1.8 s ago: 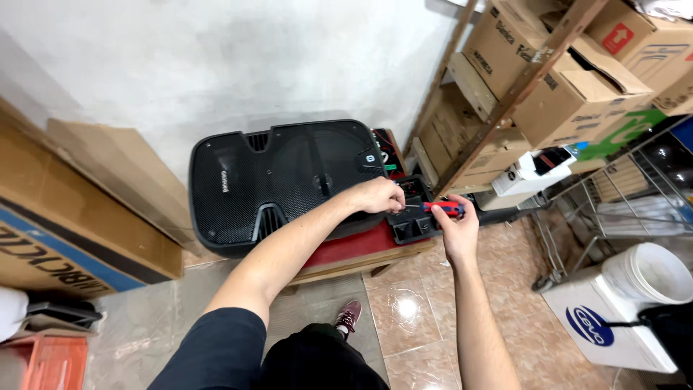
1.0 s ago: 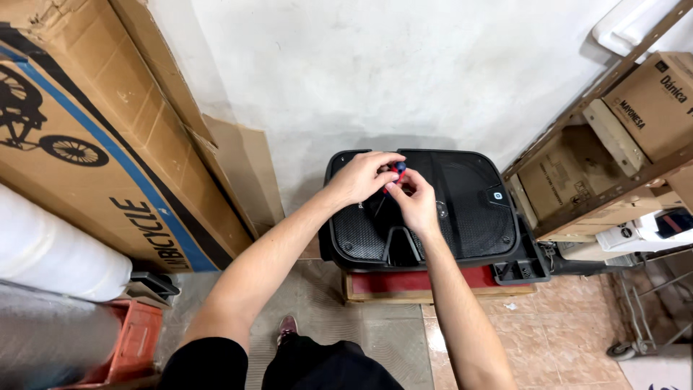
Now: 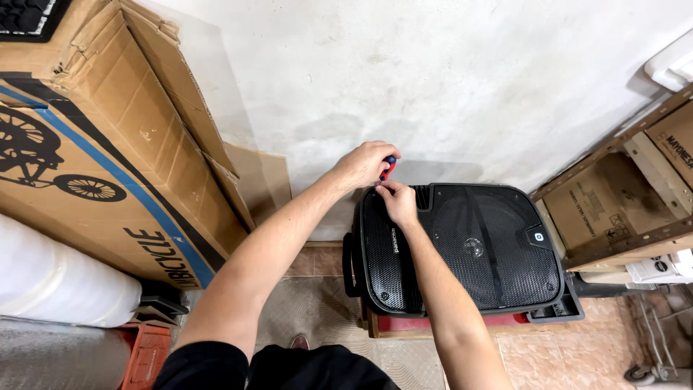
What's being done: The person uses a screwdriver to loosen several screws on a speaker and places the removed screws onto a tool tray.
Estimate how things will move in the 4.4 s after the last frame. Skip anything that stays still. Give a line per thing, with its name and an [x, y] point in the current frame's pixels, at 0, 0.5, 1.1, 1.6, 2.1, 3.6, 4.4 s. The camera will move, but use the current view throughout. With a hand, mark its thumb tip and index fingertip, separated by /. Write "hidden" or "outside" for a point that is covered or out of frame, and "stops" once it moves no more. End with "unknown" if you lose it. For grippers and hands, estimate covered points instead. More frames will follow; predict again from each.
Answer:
red and blue screwdriver: [386, 171] [381, 170] [383, 174] [375, 178] stops
left hand: [387, 166]/[395, 158] [383, 169]/[391, 161] [385, 169]/[392, 172] [375, 168]/[379, 175] [378, 173]/[383, 170] [387, 176]/[374, 170] [385, 174]/[371, 165]

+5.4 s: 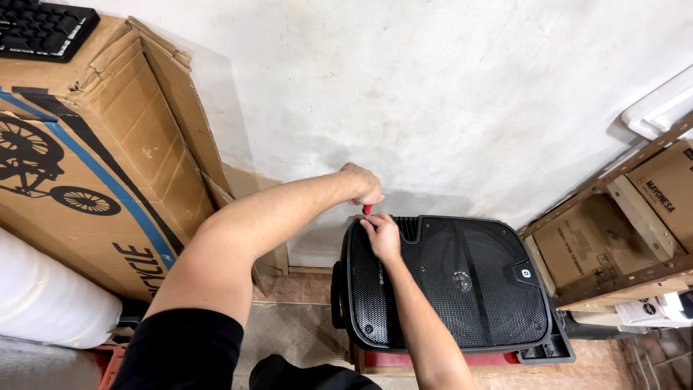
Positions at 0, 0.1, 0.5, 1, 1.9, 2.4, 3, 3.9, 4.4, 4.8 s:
left hand: [380, 198]/[361, 209] [386, 201]/[365, 208] [374, 202]/[373, 196] [376, 205]/[377, 194] [373, 206]/[377, 192] [382, 204]/[375, 198] [371, 194]/[378, 198] [377, 188]/[377, 195] [379, 199]/[380, 190] [384, 197]/[371, 196]

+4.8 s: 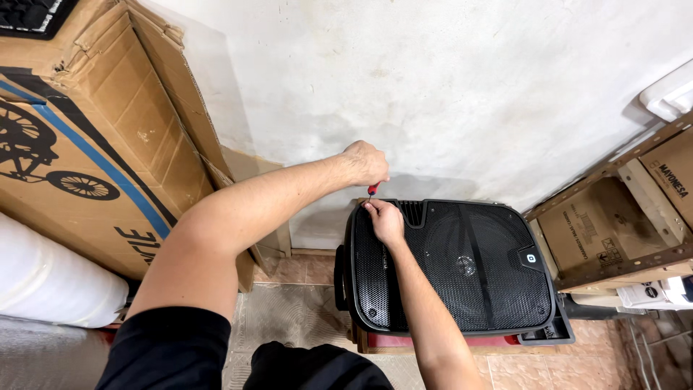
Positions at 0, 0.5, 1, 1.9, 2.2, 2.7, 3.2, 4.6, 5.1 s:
red and blue screwdriver: [372, 188] [374, 187] [373, 191] [373, 192] [374, 191] [376, 191] [379, 189] [321, 238] [373, 262]
left hand: [387, 178]/[374, 178] [380, 182]/[380, 181] [384, 182]/[387, 179] [392, 191]/[373, 181] [385, 188]/[383, 176] [381, 186]/[384, 180] [385, 191]/[385, 184] [314, 217]/[350, 213] [363, 234]/[389, 230]
right hand: [367, 202]/[362, 201] [367, 201]/[362, 201] [367, 204]/[363, 203] [367, 203]/[363, 202] [368, 205]/[364, 204] [369, 203]/[365, 203] [367, 207]/[366, 205] [388, 210]/[393, 201] [376, 201]/[378, 195]

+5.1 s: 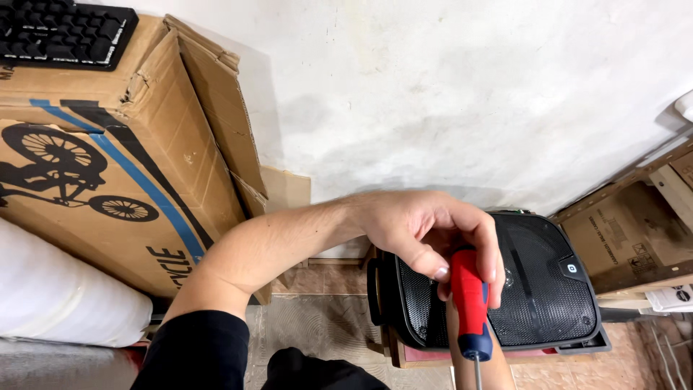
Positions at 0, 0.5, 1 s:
red and blue screwdriver: [470, 309] outside outside
left hand: [453, 278]/[485, 276] [587, 378]/[626, 378] outside
right hand: [405, 217]/[406, 210] [469, 279]/[467, 275] [525, 271]/[519, 273]

